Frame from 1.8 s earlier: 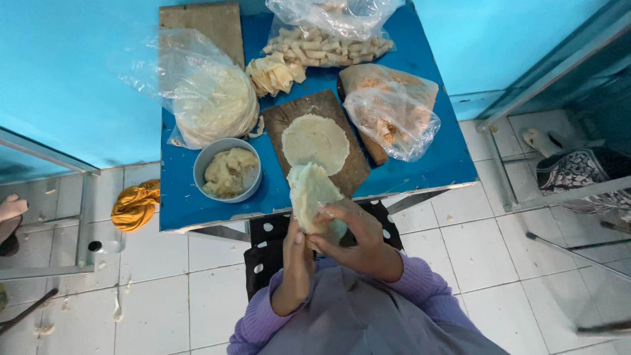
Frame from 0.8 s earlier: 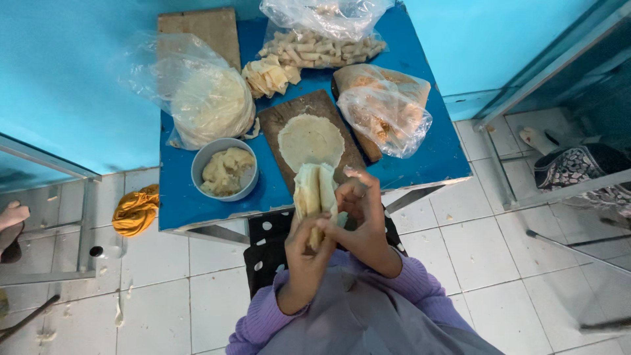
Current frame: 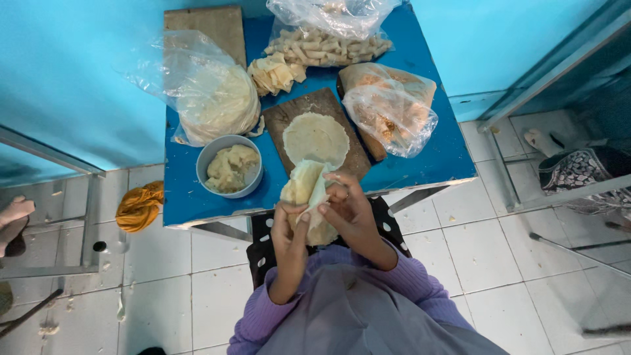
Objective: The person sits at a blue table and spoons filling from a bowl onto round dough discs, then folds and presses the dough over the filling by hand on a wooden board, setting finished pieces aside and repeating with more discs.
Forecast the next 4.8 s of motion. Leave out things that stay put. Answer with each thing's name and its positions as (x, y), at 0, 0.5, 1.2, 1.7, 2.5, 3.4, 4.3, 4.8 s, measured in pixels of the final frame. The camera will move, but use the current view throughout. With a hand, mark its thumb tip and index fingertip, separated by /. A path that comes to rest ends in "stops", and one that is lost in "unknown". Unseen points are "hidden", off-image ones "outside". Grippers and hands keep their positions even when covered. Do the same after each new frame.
stack of round dough wrappers: (307, 199) (304, 202) (267, 211) (228, 221) (253, 220) (305, 203) (302, 204) (178, 229)
thin round dough wrapper: hidden (326, 202) (341, 210) (328, 115) (317, 141) stops
thin round dough wrapper: hidden hidden hidden hidden hidden (318, 193) (337, 201) (398, 192)
left hand: (306, 214)/(304, 211) (302, 213)/(292, 212) (231, 215)/(232, 206) (185, 237)/(189, 228) (217, 232)/(213, 215) (311, 222)/(299, 208) (311, 217)/(289, 201) (162, 258)/(131, 251)
right hand: (323, 210)/(329, 177) (330, 203)/(337, 166) (366, 204)/(377, 168) (347, 118)/(338, 88) (339, 172)/(323, 148) (328, 225)/(333, 196) (357, 194)/(371, 168) (433, 184)/(450, 159)

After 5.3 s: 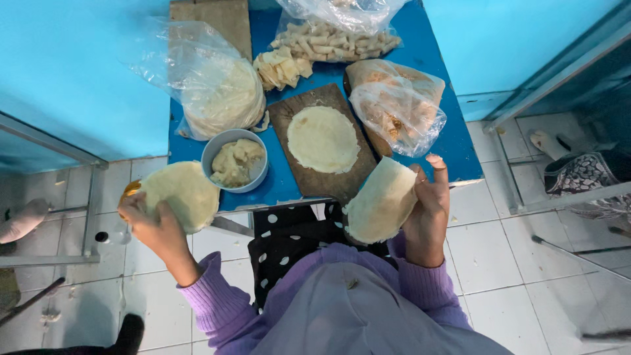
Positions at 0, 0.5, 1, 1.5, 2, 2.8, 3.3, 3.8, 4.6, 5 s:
thin round dough wrapper: (381, 202) (355, 189) (328, 194) (342, 184) (341, 193) (338, 201) (335, 203) (336, 203) (338, 205) (329, 206)
left hand: (159, 205)/(142, 193) (269, 215)/(301, 207) (299, 208)/(322, 192) (340, 216)/(332, 183) (332, 212)/(324, 212) (318, 206)/(316, 204) (320, 201)/(317, 200) (321, 206)/(317, 210) (316, 202)/(316, 207) (312, 199)/(305, 201)
right hand: (416, 185)/(429, 156) (386, 185)/(407, 173) (339, 225)/(354, 205) (340, 219)/(367, 193) (342, 207)/(360, 181) (340, 204)/(357, 175) (335, 210)/(347, 180) (338, 204)/(344, 176) (347, 199)/(361, 167) (344, 207)/(355, 179)

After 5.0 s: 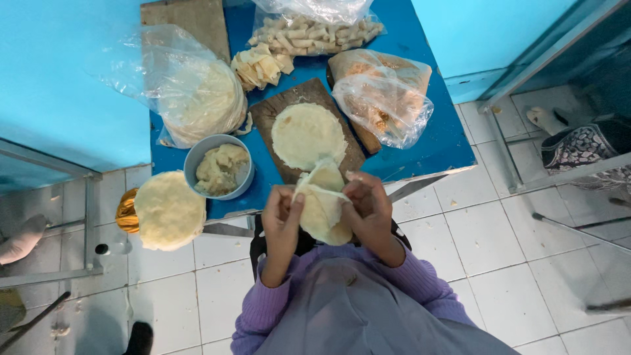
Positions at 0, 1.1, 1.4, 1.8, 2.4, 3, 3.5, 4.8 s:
thin round dough wrapper: hidden (336, 205) (332, 208) (334, 210) (340, 200) (371, 211) (309, 119) (311, 136)
thin round dough wrapper: (323, 203) (316, 220) (324, 221) (318, 225) (300, 223) (198, 251) (187, 262) (270, 240)
left hand: (305, 197)/(299, 200) (303, 206)/(297, 207) (313, 221)/(312, 211) (304, 224)/(302, 215) (281, 216)/(273, 220) (156, 261)/(163, 259) (145, 275)/(155, 271) (247, 231)/(242, 231)
right hand: (338, 203)/(347, 173) (341, 202)/(350, 164) (322, 224)/(329, 184) (337, 208)/(346, 170) (349, 196)/(359, 161) (365, 196)/(365, 166) (318, 137)/(300, 118) (328, 120)/(313, 94)

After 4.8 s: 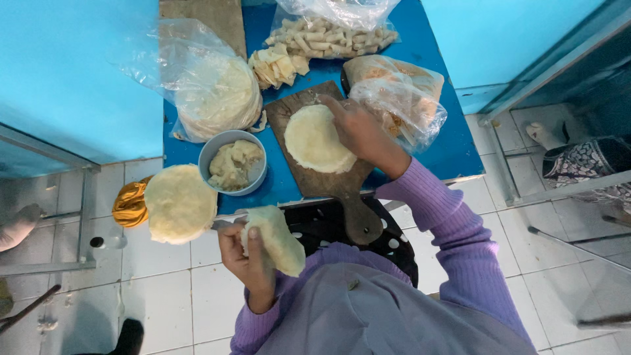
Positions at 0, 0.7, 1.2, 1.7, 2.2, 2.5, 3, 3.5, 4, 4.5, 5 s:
thin round dough wrapper: hidden hidden hidden hidden hidden (337, 215) (359, 198) (327, 89) (319, 135) stops
thin round dough wrapper: (274, 240) (298, 226) (326, 208) (322, 200) (320, 236) (324, 233) (266, 226) (219, 239) (227, 236) (254, 227) (262, 224)
left hand: (252, 229)/(246, 229) (281, 213)/(281, 200) (318, 209)/(317, 203) (291, 211)/(291, 205) (301, 225)/(303, 217) (320, 221)/(315, 214) (218, 221)/(224, 209) (183, 242)/(184, 222) (195, 237)/(206, 224) (230, 224)/(239, 206) (241, 220)/(251, 203)
right hand: (337, 123)/(324, 97) (344, 162)/(331, 142) (325, 229)/(340, 191) (360, 189)/(369, 164) (322, 230)/(324, 186) (334, 224)/(336, 192) (372, 194)/(384, 161) (350, 104)/(346, 68) (337, 159)/(314, 139) (346, 168)/(316, 149) (327, 165)/(309, 144)

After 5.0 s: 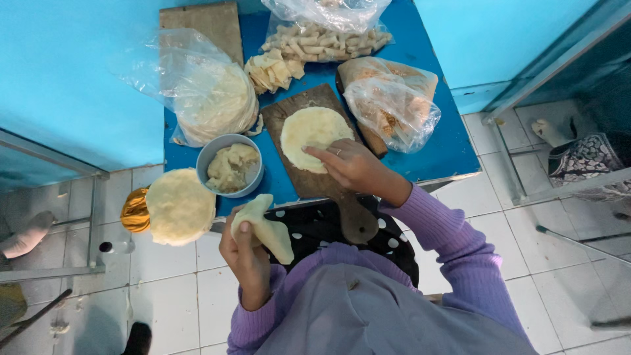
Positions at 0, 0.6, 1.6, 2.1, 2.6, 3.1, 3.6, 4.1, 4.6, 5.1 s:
stack of round dough wrappers: (180, 206) (180, 206) (180, 206) (180, 206) (183, 203) (180, 204) (136, 218) (324, 185) (330, 195) (320, 200)
thin round dough wrapper: (262, 226) (321, 222) (317, 137) (316, 143) (317, 143) (315, 139) stops
left hand: (241, 222)/(251, 205) (314, 213)/(318, 199) (318, 168)/(317, 161) (300, 171)/(296, 165) (161, 204)/(135, 207) (171, 204)/(145, 208) (139, 229)/(112, 247) (317, 200)/(315, 175) (326, 202)/(315, 178) (338, 208)/(317, 190)
right hand: (326, 166)/(307, 146) (333, 221)/(315, 170) (340, 167)/(319, 139) (309, 125)/(293, 100) (301, 114)/(286, 97) (320, 160)/(306, 117) (344, 178)/(347, 146) (330, 220)/(355, 164) (352, 200)/(370, 166) (345, 206)/(359, 177)

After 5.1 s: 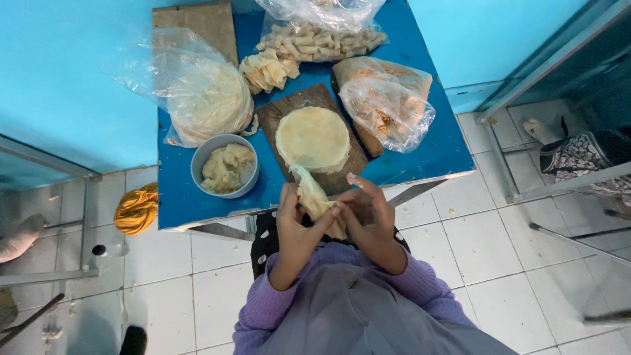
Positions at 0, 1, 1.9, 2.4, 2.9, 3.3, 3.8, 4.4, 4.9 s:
stack of round dough wrappers: (315, 200) (300, 210) (220, 227) (243, 221) (309, 191) (310, 189) (323, 181) (315, 186) (314, 188)
thin round dough wrapper: hidden (334, 198) (311, 75) (315, 138) stops
left hand: (334, 208)/(313, 190) (280, 218)/(273, 190) (188, 248)/(181, 215) (218, 239)/(210, 207) (303, 214)/(303, 198) (320, 209)/(318, 198) (330, 199)/(330, 189) (325, 198)/(318, 184) (318, 204)/(311, 183)
right hand: (341, 205)/(355, 177) (344, 187)/(352, 151) (336, 95)/(338, 56) (334, 163)/(314, 146) (317, 225)/(329, 198) (332, 212)/(347, 199) (349, 201)/(374, 173) (336, 211)/(356, 171) (333, 200)/(342, 166)

